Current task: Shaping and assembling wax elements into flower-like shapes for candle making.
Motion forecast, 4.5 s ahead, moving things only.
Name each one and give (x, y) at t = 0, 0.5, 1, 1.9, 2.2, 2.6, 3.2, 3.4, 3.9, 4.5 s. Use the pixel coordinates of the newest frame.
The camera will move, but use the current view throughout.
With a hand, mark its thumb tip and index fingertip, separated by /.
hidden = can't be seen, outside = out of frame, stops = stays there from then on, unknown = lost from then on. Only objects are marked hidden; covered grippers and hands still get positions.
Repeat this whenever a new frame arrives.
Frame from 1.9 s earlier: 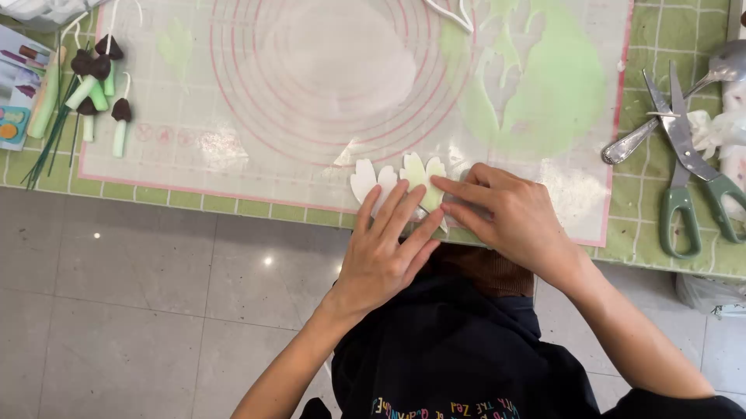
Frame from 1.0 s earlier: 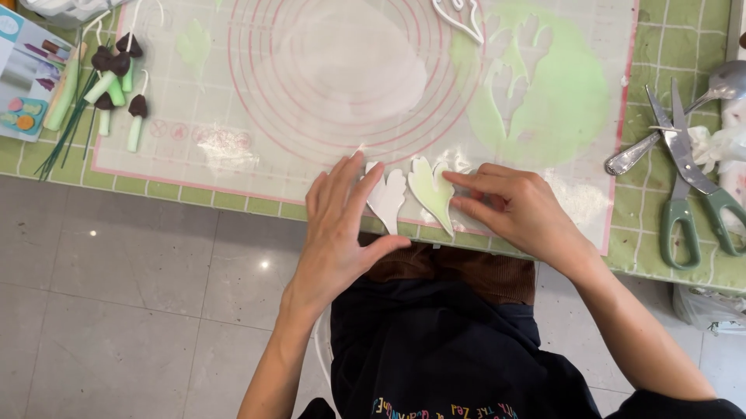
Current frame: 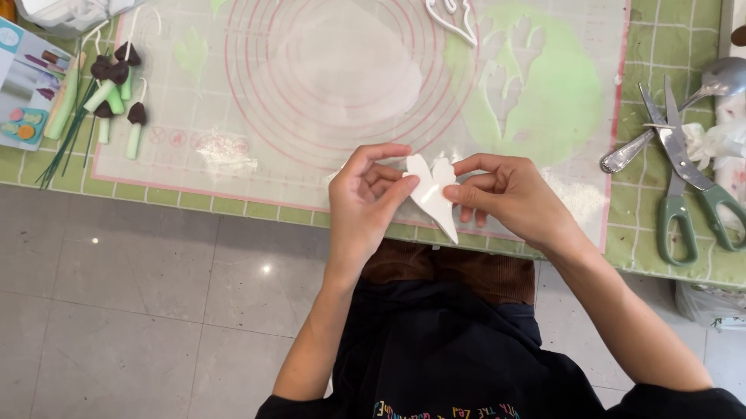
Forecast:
white petal-shaped veiner mold half: (432, 193) (431, 191) (430, 191) (426, 192) (425, 192) (440, 178) (444, 183) (446, 183) (451, 182) (444, 187)
left hand: (415, 179)/(406, 149) (415, 178)/(400, 147) (415, 178)/(400, 148) (420, 190)/(403, 163) (422, 185)/(400, 147) (443, 182)/(419, 145) (430, 161)/(436, 165) (437, 169)/(439, 166) (447, 180)/(445, 171) (461, 191)/(457, 178)
right hand: (450, 192)/(448, 185) (445, 194)/(449, 175) (441, 195)/(446, 170) (434, 195)/(444, 174) (435, 193)/(446, 158) (452, 183)/(446, 174) (452, 188)/(446, 175) (456, 190)/(449, 177) (461, 188)/(455, 172) (455, 197)/(447, 178)

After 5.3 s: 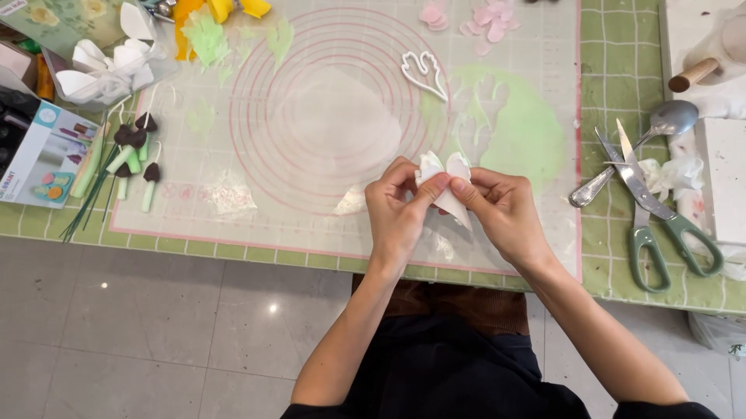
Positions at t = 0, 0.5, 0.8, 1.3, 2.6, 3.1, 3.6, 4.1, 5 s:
white petal-shaped veiner mold half: (445, 186) (457, 170) (453, 167) (459, 161) (452, 185) (445, 180) (448, 196) (449, 192) (455, 179)
left hand: (446, 178)/(439, 186) (453, 166)/(453, 162) (444, 162)/(445, 160) (445, 159)/(446, 160) (445, 167)/(445, 176) (454, 189)/(448, 165) (459, 207)/(436, 176) (451, 211)/(430, 176) (451, 200)/(440, 168)
right hand: (456, 183)/(442, 182) (470, 172)/(450, 178) (463, 181)/(447, 176) (453, 198)/(441, 201) (463, 182)/(459, 168) (459, 177)/(458, 168) (461, 179)/(445, 170) (467, 161)/(448, 160) (480, 179)/(456, 143)

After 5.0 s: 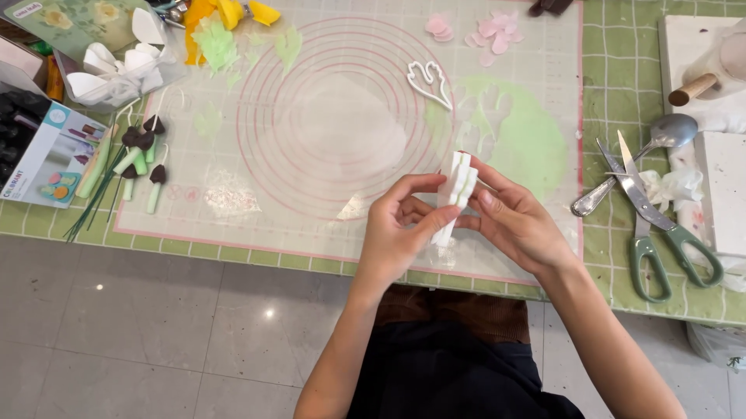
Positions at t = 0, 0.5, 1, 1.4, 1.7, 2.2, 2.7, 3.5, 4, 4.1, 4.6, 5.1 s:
white petal-shaped veiner mold half: (465, 192) (465, 193) (456, 188) (429, 215) (455, 223) stops
white petal-shaped veiner mold half: (455, 194) (451, 195) (395, 180) (403, 184) (427, 189) (457, 179) (462, 178) (460, 179) (459, 179) (459, 180) (454, 182) (451, 184)
thin pale green wax petal: hidden (458, 192) (399, 180) (403, 185) (427, 190) (457, 180) (462, 179) (460, 180) (459, 180) (459, 181) (453, 183) (442, 187)
left hand: (456, 213)/(445, 181) (449, 210)/(439, 190) (386, 188)/(398, 174) (377, 192)/(398, 194) (403, 196)/(424, 192) (464, 213)/(428, 170) (452, 212)/(435, 174) (450, 222)/(435, 175) (448, 225)/(434, 175) (448, 224)/(437, 176) (435, 223)/(432, 183) (454, 200)/(437, 175)
right hand: (484, 192)/(460, 157) (483, 189)/(463, 158) (489, 182)/(471, 166) (434, 210)/(425, 196) (472, 183)/(457, 161) (462, 189)/(448, 176) (461, 198)/(452, 176) (461, 205)/(452, 176) (454, 212)/(451, 171) (471, 191)/(456, 161) (488, 176)/(463, 162) (466, 192)/(455, 189)

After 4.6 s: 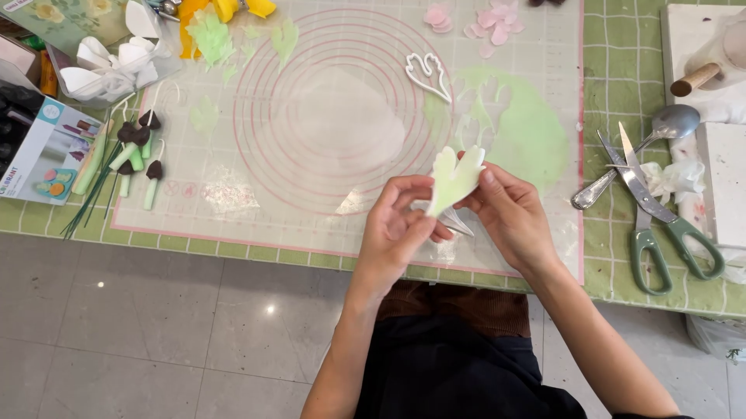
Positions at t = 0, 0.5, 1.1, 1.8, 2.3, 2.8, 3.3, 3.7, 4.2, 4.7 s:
white petal-shaped veiner mold half: (453, 179) (450, 182) (447, 181) (436, 185) (443, 175) (453, 172) (493, 173) (473, 224) (473, 233) (467, 224)
thin pale green wax petal: (452, 180) (441, 184) (438, 183) (415, 181) (389, 175) (387, 162) (352, 171) (405, 154) (408, 152) (415, 145)
left hand: (434, 221)/(431, 181) (453, 197)/(436, 172) (445, 197)/(427, 170) (402, 179)/(407, 176) (363, 172)/(374, 168) (392, 175)/(361, 154) (356, 174)/(323, 151) (406, 158)/(386, 126) (413, 157)/(382, 124) (418, 156)/(382, 119)
right hand: (488, 173)/(462, 159) (465, 190)/(454, 186) (458, 189)/(451, 188) (454, 186)/(451, 183) (476, 173)/(470, 174) (477, 180)/(487, 180) (517, 162)/(512, 162) (444, 181)/(418, 200) (446, 194)/(419, 196) (436, 181)/(424, 186)

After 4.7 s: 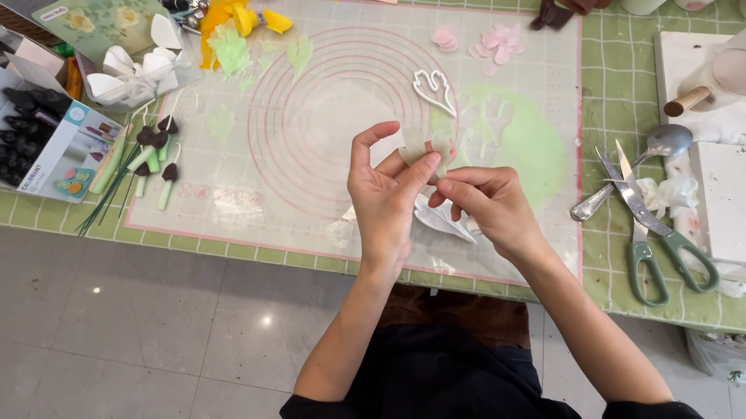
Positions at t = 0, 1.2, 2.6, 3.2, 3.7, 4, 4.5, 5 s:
white petal-shaped veiner mold half: (474, 227) (483, 229) hidden (483, 203) (499, 185) (495, 179) (386, 222) (383, 236)
thin pale green wax petal: (427, 150) (424, 150) (412, 144) (323, 24) (332, 33) stops
left hand: (430, 159)/(397, 125) (441, 170)/(396, 117) (417, 155)/(404, 119) (323, 8)/(328, 14) (338, 22)/(318, 7) (427, 108)/(424, 92) (382, 232)/(373, 232) (392, 153)/(381, 154)
right hand: (445, 186)/(433, 190) (456, 190)/(439, 195) (442, 187)/(429, 198) (483, 161)/(443, 177) (530, 130)/(484, 143) (536, 130)/(511, 160) (447, 211)/(460, 170) (435, 231)/(441, 201)

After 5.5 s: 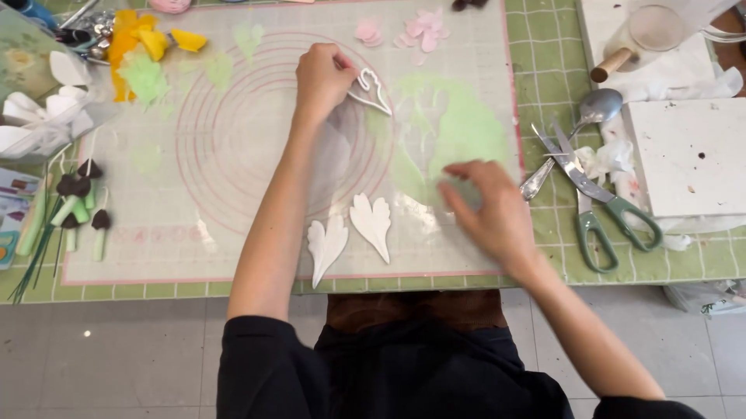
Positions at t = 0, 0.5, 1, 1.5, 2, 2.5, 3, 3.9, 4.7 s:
white petal-shaped outline cutter: (368, 90) (377, 100) (463, 131) (470, 135) stops
left hand: (353, 70)/(348, 69) (350, 93)/(362, 83) (451, 98)/(469, 102) (464, 106)/(477, 109) (464, 104)/(483, 102) (467, 105)/(484, 99) (458, 145)/(476, 101) (466, 114)/(472, 107) (453, 145)/(450, 142)
right hand: (442, 193)/(451, 173) (505, 130)/(493, 102) (510, 115)/(506, 92) (474, 161)/(498, 109) (469, 165)/(496, 109) (466, 167)/(493, 114) (463, 171)/(492, 115) (462, 177)/(485, 121) (463, 177)/(489, 123)

